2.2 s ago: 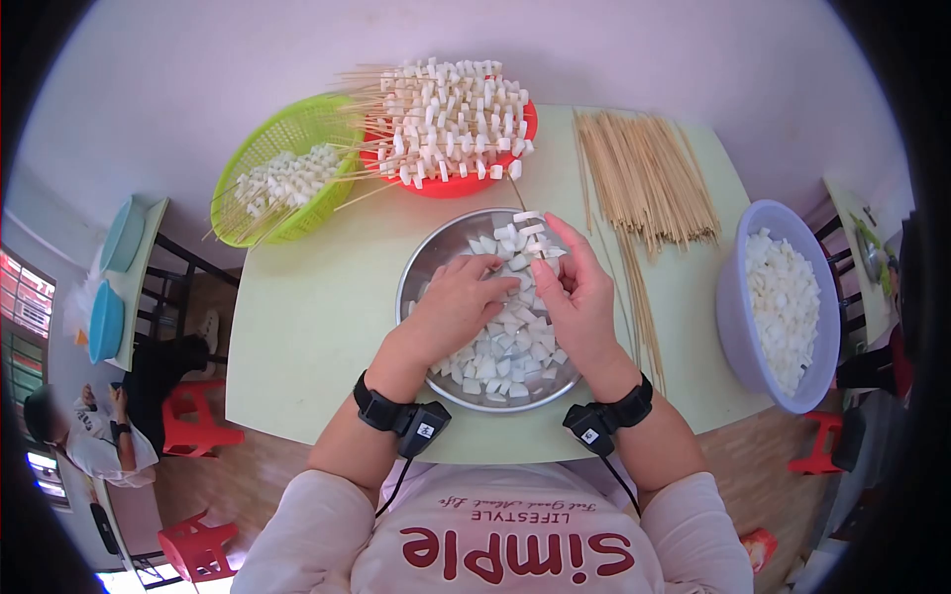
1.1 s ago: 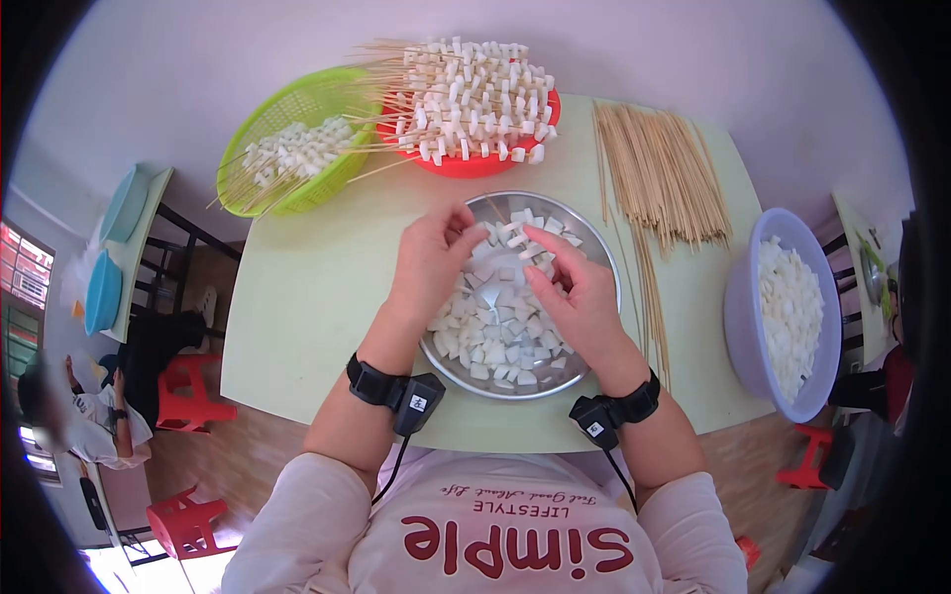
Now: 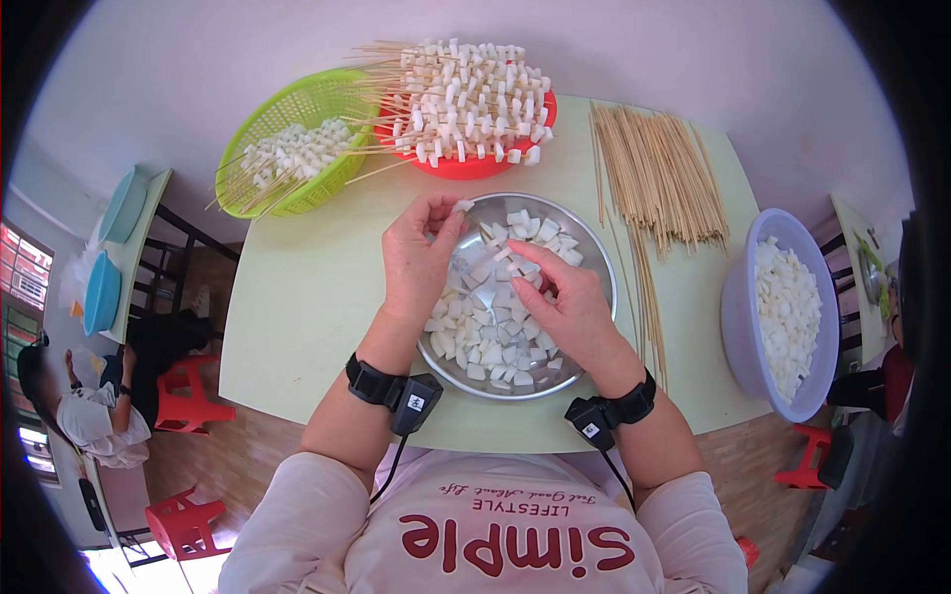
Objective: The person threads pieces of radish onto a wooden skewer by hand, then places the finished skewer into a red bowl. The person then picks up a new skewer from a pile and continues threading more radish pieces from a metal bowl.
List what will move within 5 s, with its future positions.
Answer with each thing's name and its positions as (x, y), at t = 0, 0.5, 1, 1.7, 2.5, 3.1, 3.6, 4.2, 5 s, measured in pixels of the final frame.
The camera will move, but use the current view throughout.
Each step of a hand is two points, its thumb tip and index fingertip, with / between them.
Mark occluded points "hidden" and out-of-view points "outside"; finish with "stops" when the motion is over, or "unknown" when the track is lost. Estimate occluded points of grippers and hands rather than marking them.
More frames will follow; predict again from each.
wooden skewer with radish pieces: (508, 257) (509, 257) (508, 256) (520, 254) (528, 242) (528, 244) (506, 261) (511, 258) (512, 253)
white radish piece: (464, 205) (465, 205) (471, 206) (496, 223) (509, 212) (504, 215) (497, 222) (489, 232) (491, 230)
left hand: (458, 216)/(456, 201) (460, 215)/(460, 202) (463, 217)/(463, 205) (487, 233)/(487, 218) (480, 232)/(479, 216) (484, 268)/(483, 254) (456, 217)/(457, 201) (461, 217)/(454, 202) (462, 223)/(461, 209)
right hand: (517, 287)/(513, 246) (517, 288)/(515, 245) (518, 286)/(516, 244) (522, 281)/(520, 238) (530, 270)/(534, 230) (528, 274)/(532, 233) (516, 290)/(513, 248) stops

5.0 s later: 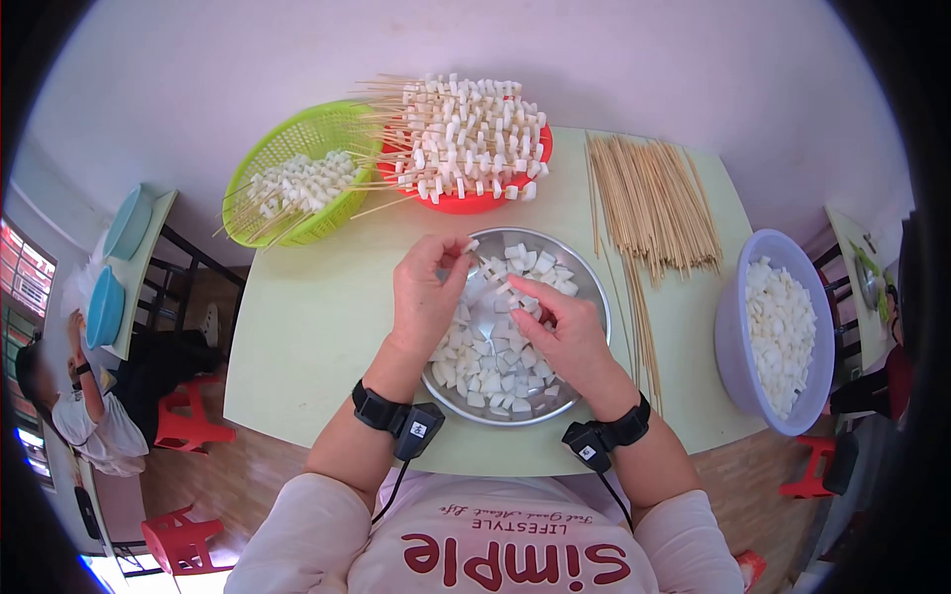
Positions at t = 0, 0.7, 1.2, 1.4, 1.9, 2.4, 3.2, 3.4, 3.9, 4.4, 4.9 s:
wooden skewer with radish pieces: (510, 287) (524, 272) (523, 268) (520, 269) (504, 286) (506, 286) (510, 286) (509, 285) (507, 277) (543, 247) (566, 229)
white radish piece: (489, 264) (507, 246) (509, 243) (506, 245) (487, 267) (488, 267) (491, 266) (490, 265) (489, 259) (531, 210) (579, 188)
white radish piece: (471, 244) (499, 233) (501, 229) (499, 233) (475, 258) (475, 258) (482, 256) (482, 255) (481, 248) (529, 198) (586, 174)
white radish piece: hidden hidden hidden hidden (459, 239) (461, 242) (475, 245) (477, 246) (476, 239) (525, 189) (589, 165)
left hand: (462, 257)/(461, 244) (472, 260)/(471, 244) (496, 317)/(497, 303) (497, 314)/(499, 301) (459, 250)/(455, 238) (461, 252)/(456, 240) (465, 255)/(470, 243) (466, 258)/(470, 244) (457, 250)/(457, 230) (470, 256)/(474, 237) (542, 315)/(550, 311)
right hand: (515, 320)/(514, 281) (528, 303)/(532, 263) (528, 300)/(533, 260) (527, 302)/(531, 261) (514, 321)/(511, 279) (514, 321)/(512, 280) (517, 316)/(513, 278) (517, 315)/(517, 280) (517, 315)/(518, 273) (563, 271)/(554, 240) (557, 279)/(571, 224)

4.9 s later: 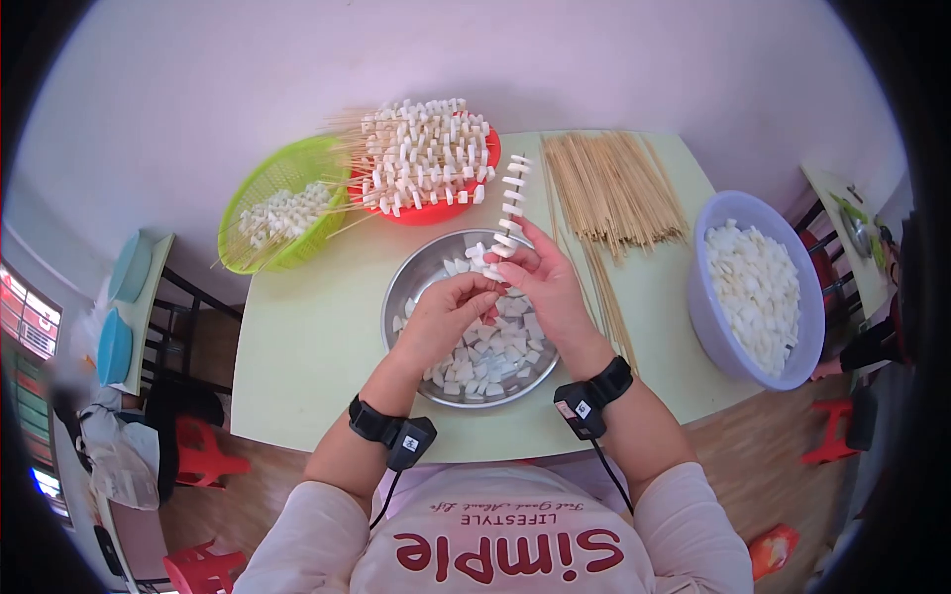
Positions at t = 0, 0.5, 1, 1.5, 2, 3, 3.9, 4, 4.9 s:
wooden skewer with radish pieces: (508, 220) (506, 225) (504, 226) (499, 224) (501, 225) (499, 219) (393, 87) (404, 85) hidden
left hand: (497, 300)/(507, 297) (487, 293)/(492, 286) (486, 295)/(490, 287) (494, 296)/(499, 292) (494, 295)/(501, 292) (492, 290)/(497, 289) (338, 107)/(338, 105) (347, 100)/(345, 99) (397, 187)/(398, 165)
right hand: (503, 264)/(514, 215) (499, 276)/(487, 263) (498, 279)/(482, 265) (499, 273)/(484, 263) (498, 271)/(487, 270) (493, 278)/(483, 267) (491, 274)/(479, 258) (492, 275)/(478, 258) (482, 282)/(477, 260)

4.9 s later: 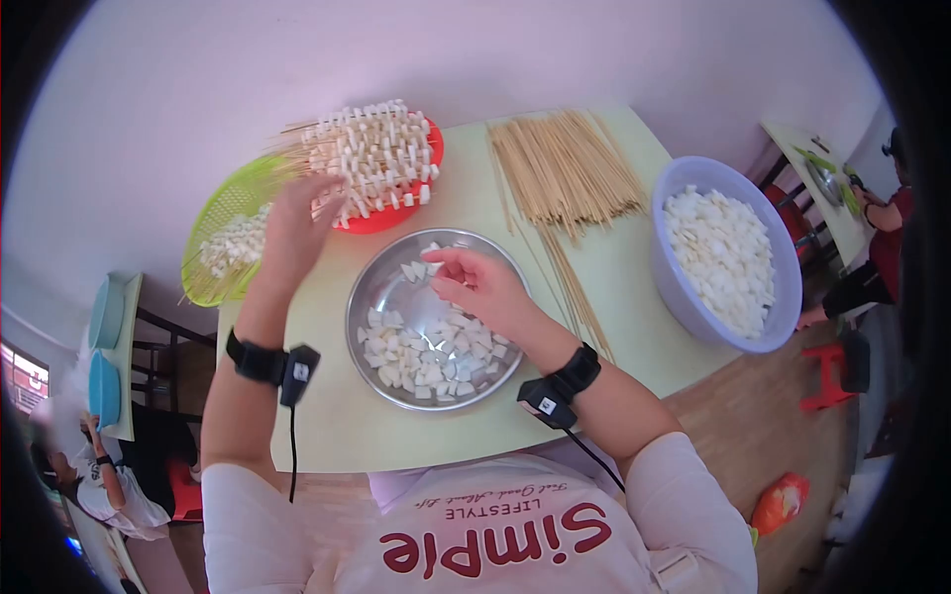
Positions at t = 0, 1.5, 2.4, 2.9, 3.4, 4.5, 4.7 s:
finished radish skewers: hidden (392, 239) (236, 263) (231, 214) hidden hidden hidden
pair of finished radish skewers: hidden hidden (371, 205) (380, 220) (377, 227) (410, 274) (422, 287)
left hand: (339, 200)/(338, 178) (338, 288)/(342, 253) (206, 317)/(211, 307) (211, 257)/(211, 262) (221, 257)/(218, 244) (370, 329)/(404, 332) (382, 345)/(413, 352)
right hand: (434, 285)/(427, 262) (449, 217)/(432, 205) (421, 182)/(406, 170) (418, 182)/(402, 171) (417, 182)/(406, 171) (474, 234)/(444, 207) (484, 233)/(459, 204)

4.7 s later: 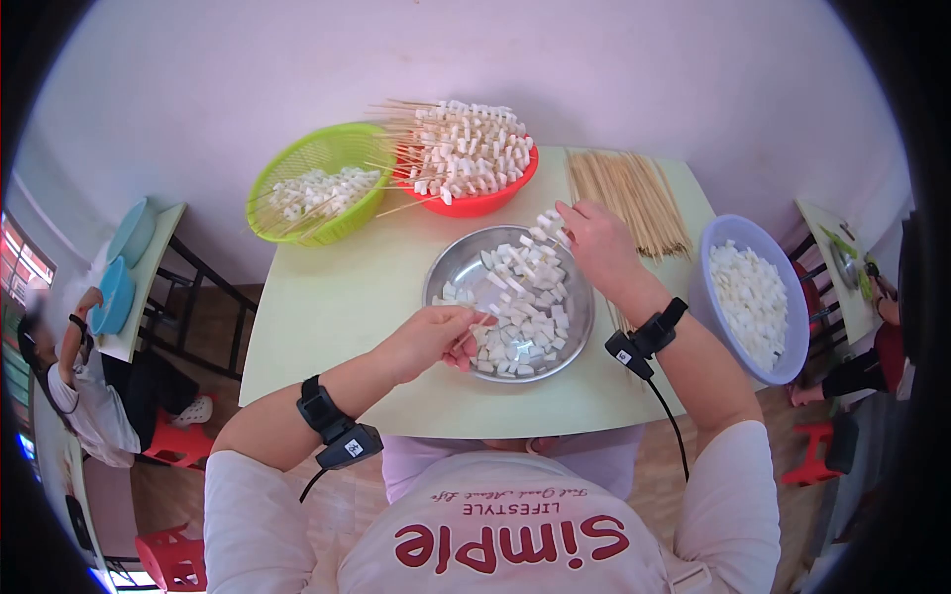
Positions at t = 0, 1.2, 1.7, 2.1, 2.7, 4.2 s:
pair of finished radish skewers: (514, 267) (326, 193) hidden hidden hidden hidden
bare wooden skewer: hidden hidden hidden (625, 292) (642, 293) (538, 245)
left hand: (469, 310)/(491, 324) (281, 198)/(276, 202) (257, 167)/(247, 156) (494, 284)/(493, 266) (518, 285)/(514, 282) (522, 271)/(522, 264)
right hand: (572, 236)/(559, 207) (588, 255)/(610, 211) (630, 246)/(638, 222) (621, 294)/(630, 289) (633, 266)/(629, 267) (531, 268)/(529, 263)

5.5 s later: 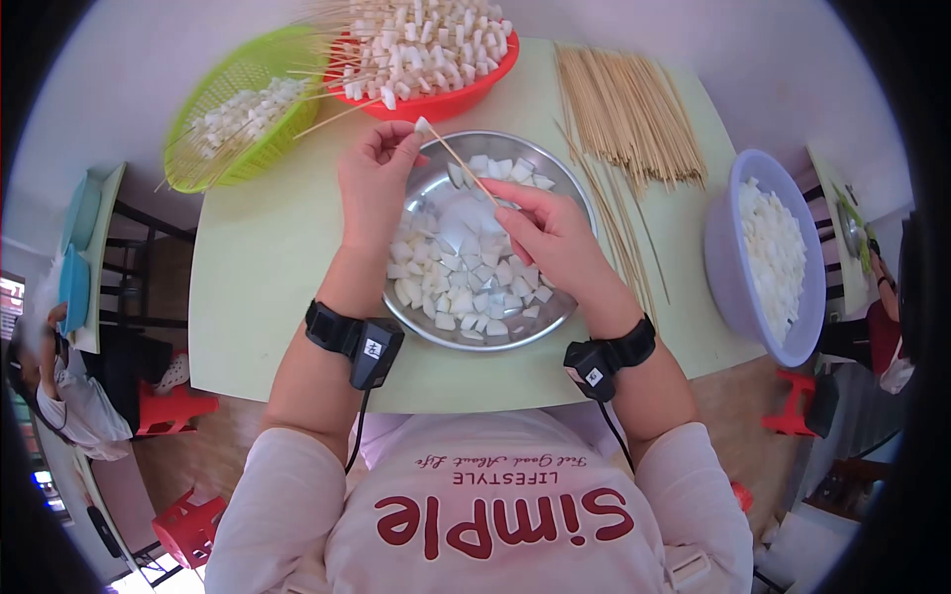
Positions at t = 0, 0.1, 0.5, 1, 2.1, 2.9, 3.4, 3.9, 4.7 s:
bare wooden skewer: (483, 189) (480, 187) (473, 189) (479, 192) (488, 193) (476, 200) (492, 169) (477, 167) (493, 151)
white radish piece: (422, 125) (423, 125) (420, 124) (422, 127) (433, 132) (411, 130) (504, 186) (495, 189) (515, 184)
left hand: (414, 133)/(413, 128) (415, 135)/(414, 129) (413, 132)/(414, 127) (416, 133)/(414, 126) (430, 140)/(423, 134) (407, 139)/(405, 123) (494, 193)/(497, 174) (463, 166)/(464, 147) (489, 196)/(499, 176)
right hand: (501, 215)/(481, 184) (500, 219)/(481, 186) (493, 224)/(479, 188) (499, 224)/(482, 191) (504, 219)/(482, 194) (497, 231)/(493, 229) (510, 203)/(505, 199) (503, 208)/(507, 221) (506, 204)/(505, 160)

